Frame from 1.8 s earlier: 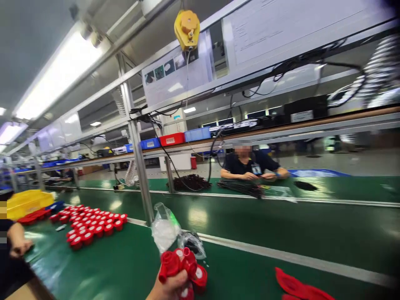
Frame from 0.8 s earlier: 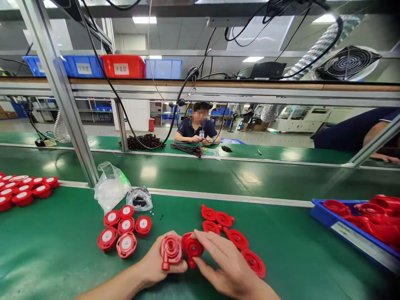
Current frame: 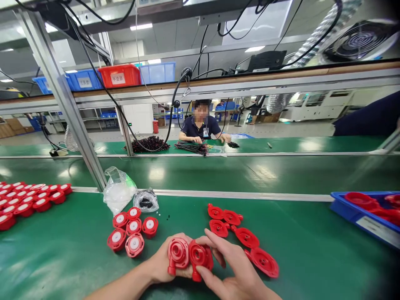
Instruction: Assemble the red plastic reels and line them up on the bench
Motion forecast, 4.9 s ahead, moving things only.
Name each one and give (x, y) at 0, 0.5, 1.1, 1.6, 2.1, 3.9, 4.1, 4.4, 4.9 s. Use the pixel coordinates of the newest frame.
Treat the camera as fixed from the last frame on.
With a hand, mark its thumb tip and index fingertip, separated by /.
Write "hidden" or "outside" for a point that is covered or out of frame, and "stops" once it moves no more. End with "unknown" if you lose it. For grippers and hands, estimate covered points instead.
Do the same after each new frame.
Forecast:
assembled red plastic reel: (178, 253) (171, 241) (174, 250) (168, 246) (167, 232) (252, 201) stops
red reel cover with spout: (200, 255) (201, 244) hidden hidden (211, 254) (205, 248) (207, 246) (200, 240) (211, 225)
red reel body with white center: (150, 226) (150, 226) (150, 226) (150, 226) (150, 226) hidden hidden (175, 217) (179, 234)
left hand: (197, 279)/(192, 253) (189, 246)/(179, 239) (192, 254)/(178, 253) (189, 252)/(182, 242) (185, 242)/(173, 226) unknown
right hand: (204, 263)/(207, 231) (201, 246)/(196, 220) (185, 284)/(183, 243) (181, 291)/(183, 246) (190, 249)/(188, 227) (190, 253)/(185, 235) (200, 255)/(189, 239) (192, 248)/(188, 233) (202, 223)/(199, 222)

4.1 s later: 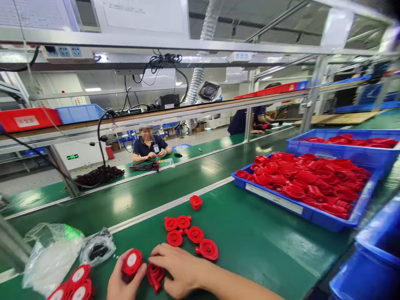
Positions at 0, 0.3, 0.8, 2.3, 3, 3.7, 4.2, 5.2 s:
red reel cover with spout: (156, 272) (150, 270) (158, 248) (135, 293) (136, 294) (161, 286) stops
red reel body with white center: hidden (128, 258) (132, 276) (134, 296) (133, 299) (164, 291) stops
red reel body with white center: (79, 276) (79, 276) (79, 276) (79, 276) (79, 276) (79, 280) (143, 276) (139, 293)
red reel cover with spout: (174, 238) (174, 238) (174, 238) (174, 238) (174, 238) (174, 238) (170, 246) (180, 238)
right hand: (163, 287)/(151, 274) (153, 283)/(149, 268) (157, 248)/(157, 247) outside/(141, 280) outside/(143, 279) (165, 265)/(161, 242) (170, 258)/(166, 238) (173, 223)/(172, 234)

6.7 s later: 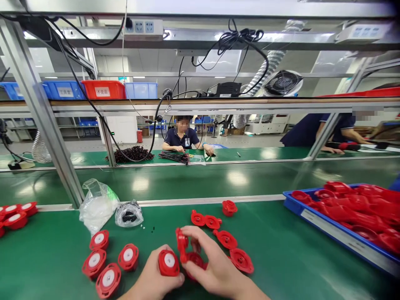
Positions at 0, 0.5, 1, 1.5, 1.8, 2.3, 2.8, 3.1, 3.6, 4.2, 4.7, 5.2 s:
red reel body with white center: (168, 262) (166, 267) (165, 272) (164, 274) (164, 267) (173, 256) (176, 248) (177, 247) (171, 247) (175, 248) (178, 245) (193, 218)
red reel cover with spout: (181, 245) (172, 270) (171, 273) (170, 275) (170, 267) (180, 247) (175, 238) (172, 242) (169, 238) (175, 237) (173, 238) (187, 212)
red reel body with white center: (128, 256) (128, 256) (128, 256) (128, 256) (128, 256) (128, 256) (128, 256) (128, 256) (128, 256) (147, 259) (166, 250) (163, 248)
red reel cover with spout: (198, 218) (198, 218) (198, 218) (198, 218) (198, 218) (198, 218) (198, 218) (195, 220) (193, 235) (192, 244) stops
left hand: (185, 279)/(176, 264) (181, 284)/(178, 268) (183, 284)/(178, 268) (184, 271)/(172, 270) (187, 274)/(172, 258) (181, 271)/(167, 234) (176, 256)/(173, 235) (173, 253)/(173, 233) (166, 256)/(169, 238) (137, 267)/(148, 243) (162, 264)/(167, 236) (161, 259)/(164, 234)
right hand: (189, 260)/(181, 233) (182, 294)/(175, 246) (181, 296)/(170, 269) outside/(169, 263) outside/(174, 248) (189, 256)/(186, 229) (193, 223)/(187, 225) (193, 223)/(193, 213) (185, 234)/(191, 227) (189, 260)/(185, 236) (179, 261)/(169, 228) (192, 223)/(190, 209)

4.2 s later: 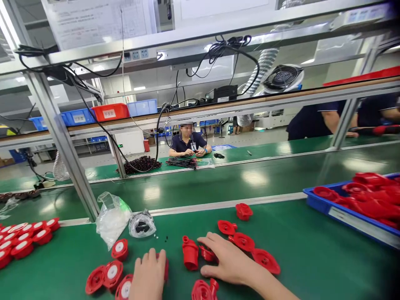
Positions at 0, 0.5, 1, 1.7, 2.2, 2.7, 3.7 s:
red reel body with white center: (191, 257) (193, 254) (205, 225) (198, 226) stops
red reel cover with spout: (189, 246) (187, 247) (198, 219) (195, 230) stops
red reel body with white center: (162, 269) (180, 259) (177, 257) (179, 260) (176, 254) (179, 260) (178, 271)
red reel cover with spout: (208, 253) (208, 253) (209, 253) (209, 251) (206, 243) (202, 239) (184, 271)
left hand: (154, 279)/(163, 254) (178, 276)/(181, 245) (177, 271)/(178, 243) (186, 270)/(182, 253) (191, 263)/(185, 253) (195, 273)/(188, 256) (193, 283)/(183, 273)
right hand: (206, 270)/(199, 245) (196, 272)/(182, 237) (205, 230)/(201, 215) (203, 236)/(211, 241) (197, 240)/(198, 244) (201, 244)/(195, 239) (201, 291)/(182, 261)

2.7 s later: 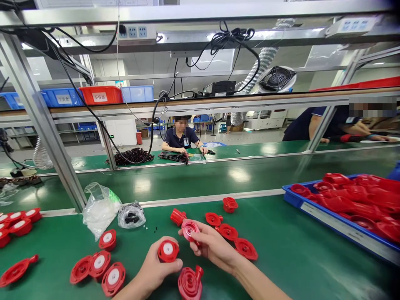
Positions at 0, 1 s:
red reel body with white center: (168, 250) (167, 260)
red reel cover with spout: (191, 230) (172, 260)
left hand: (182, 261)/(176, 245) (180, 269)/(171, 261)
right hand: (190, 235)/(184, 230) (187, 278)/(171, 251)

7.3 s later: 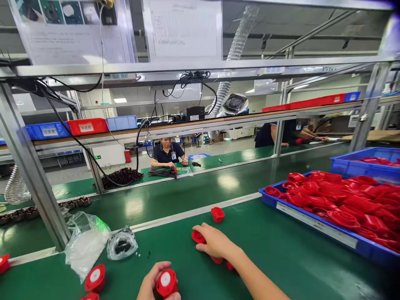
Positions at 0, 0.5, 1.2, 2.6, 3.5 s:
red reel body with white center: (166, 282) (159, 274) (156, 276) (152, 282) (152, 288)
red reel cover with spout: (199, 237) (184, 236) (173, 253) (154, 281) (157, 288)
left hand: (177, 293)/(171, 267) (170, 286)/(167, 278) (171, 288)/(162, 280) outside/(157, 288) outside/(157, 292)
right hand: (200, 249)/(194, 229) (178, 243)/(177, 228) (169, 254)/(167, 251) (167, 299)/(155, 273) outside/(156, 279)

